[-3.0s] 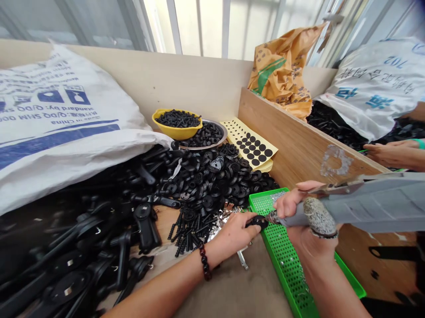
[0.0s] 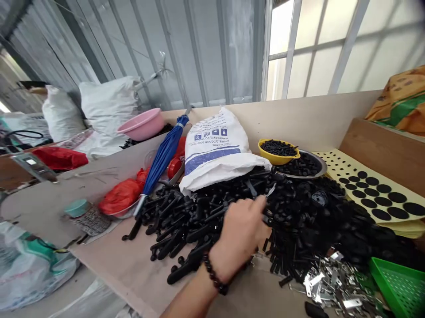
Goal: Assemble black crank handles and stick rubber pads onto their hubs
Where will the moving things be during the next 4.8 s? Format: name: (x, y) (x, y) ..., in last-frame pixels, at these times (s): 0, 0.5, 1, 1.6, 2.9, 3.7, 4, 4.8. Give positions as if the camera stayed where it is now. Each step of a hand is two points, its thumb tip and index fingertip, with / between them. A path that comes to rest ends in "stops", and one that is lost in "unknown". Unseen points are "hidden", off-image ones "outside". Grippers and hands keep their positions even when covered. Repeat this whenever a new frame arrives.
round black hub disc: hidden hidden hidden hidden hidden (349, 303) (356, 308) (358, 316)
thin metal strip: hidden hidden hidden hidden hidden outside outside (365, 304)
left hand: (261, 217)/(267, 206) (266, 231)/(271, 223) (316, 312)/(322, 317) (327, 307)/(334, 306) (300, 256)/(304, 253) (351, 297)/(354, 291) outside/(360, 291) outside/(372, 314)

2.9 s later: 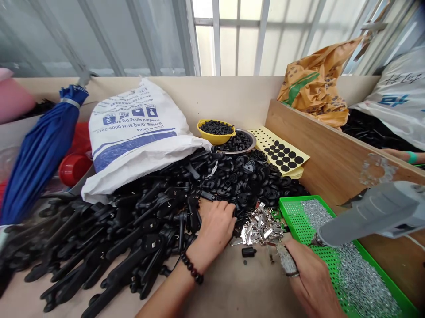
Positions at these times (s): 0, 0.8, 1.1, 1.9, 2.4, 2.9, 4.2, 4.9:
round black hub disc: hidden (261, 241) (264, 243) (268, 246) (270, 265) (270, 280) (267, 311) (268, 311)
thin metal strip: hidden (277, 248) (277, 247) (273, 234) (268, 267) (267, 282) (265, 309) hidden
left hand: (236, 220)/(240, 216) (260, 238)/(266, 231) (270, 253)/(268, 229) (266, 252)/(275, 240) (274, 270)/(270, 248) (277, 289)/(272, 266) (269, 311)/(268, 296) (276, 312)/(278, 303)
right hand: (290, 256)/(281, 260) (297, 266)/(285, 267) (294, 264)/(286, 271) (284, 269)/(270, 266) (296, 288)/(270, 263) (292, 297)/(268, 283) outside/(265, 315) (279, 315)/(269, 315)

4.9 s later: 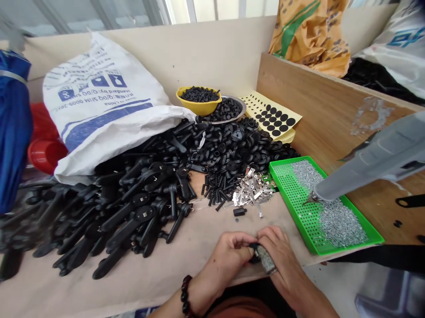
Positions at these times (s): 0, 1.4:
round black hub disc: (254, 253) (280, 226)
small black plastic sleeve: (240, 211) (249, 218)
left hand: (260, 253)/(262, 246) (246, 220)/(251, 215)
right hand: (264, 254)/(256, 256) (288, 234)/(278, 230)

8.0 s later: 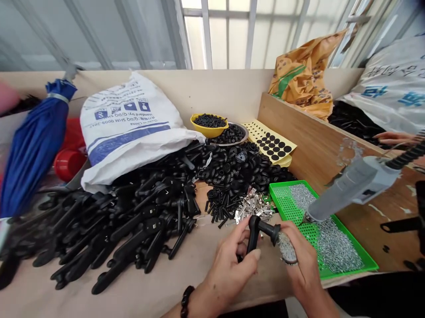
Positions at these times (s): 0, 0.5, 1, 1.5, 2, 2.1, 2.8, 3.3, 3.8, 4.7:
grey electric screwdriver: (349, 188) (349, 188) (349, 188) (349, 188) (349, 188) (349, 188) (349, 188) (349, 188) (344, 186) (315, 156)
black crank handle: (252, 238) (265, 243) (264, 245) (263, 248) (252, 261) (251, 271) (250, 281) (265, 257) (269, 232) (274, 211)
round black hub disc: (276, 234) (281, 234) (277, 234) (274, 235) (265, 260) (264, 273) (261, 279) hidden hidden hidden
small black plastic sleeve: (266, 228) (274, 231) hidden hidden hidden hidden hidden hidden hidden hidden
left hand: (259, 255)/(254, 218) (268, 265)/(265, 226) (267, 267)/(268, 230) (266, 263)/(271, 241) (254, 275)/(265, 261) (257, 286)/(265, 271) (258, 292)/(252, 294) (275, 255)/(280, 250) (281, 223)/(283, 227) (281, 206)/(282, 209)
right hand: (278, 241)/(268, 236) (280, 237)/(272, 234) (276, 237)/(267, 236) (274, 240)/(267, 238) (273, 267)/(274, 269) (269, 283)/(271, 282) (270, 291)/(266, 289) (280, 253)/(280, 265) (329, 202)/(337, 176) (293, 159)/(295, 158)

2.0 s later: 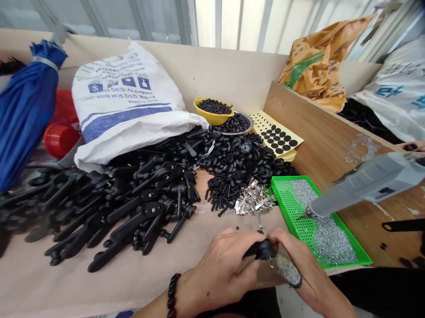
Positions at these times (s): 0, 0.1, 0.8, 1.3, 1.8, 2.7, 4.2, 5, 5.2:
grey electric screwdriver: (365, 184) (365, 184) (365, 184) (365, 184) (358, 183) (326, 151) (371, 153) hidden hidden
black crank handle: (253, 250) (252, 260) (250, 268) (266, 246) (271, 223) (275, 204) (276, 200) (279, 198) (279, 198)
round black hub disc: (267, 250) (265, 262) (261, 267) hidden hidden hidden hidden hidden hidden
left hand: (255, 263)/(268, 250) (258, 274)/(268, 261) (259, 280)/(252, 281) (278, 246)/(282, 241) (285, 215)/(285, 219) (284, 199)/(283, 202) stops
right hand: (273, 256)/(274, 258) (270, 272)/(271, 271) (270, 278)/(265, 277) (281, 244)/(279, 255) (341, 198)/(351, 172) (303, 152)/(304, 152) (349, 151)/(331, 149) unknown

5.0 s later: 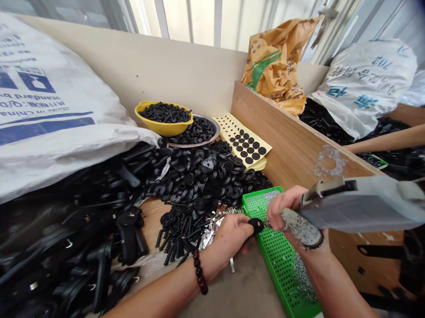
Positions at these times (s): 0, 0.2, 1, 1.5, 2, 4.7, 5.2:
grey electric screwdriver: hidden hidden (296, 179) (298, 180) (335, 183) hidden (357, 243)
left hand: (256, 229)/(258, 234) (255, 230)/(258, 235) (259, 239)/(262, 239) stops

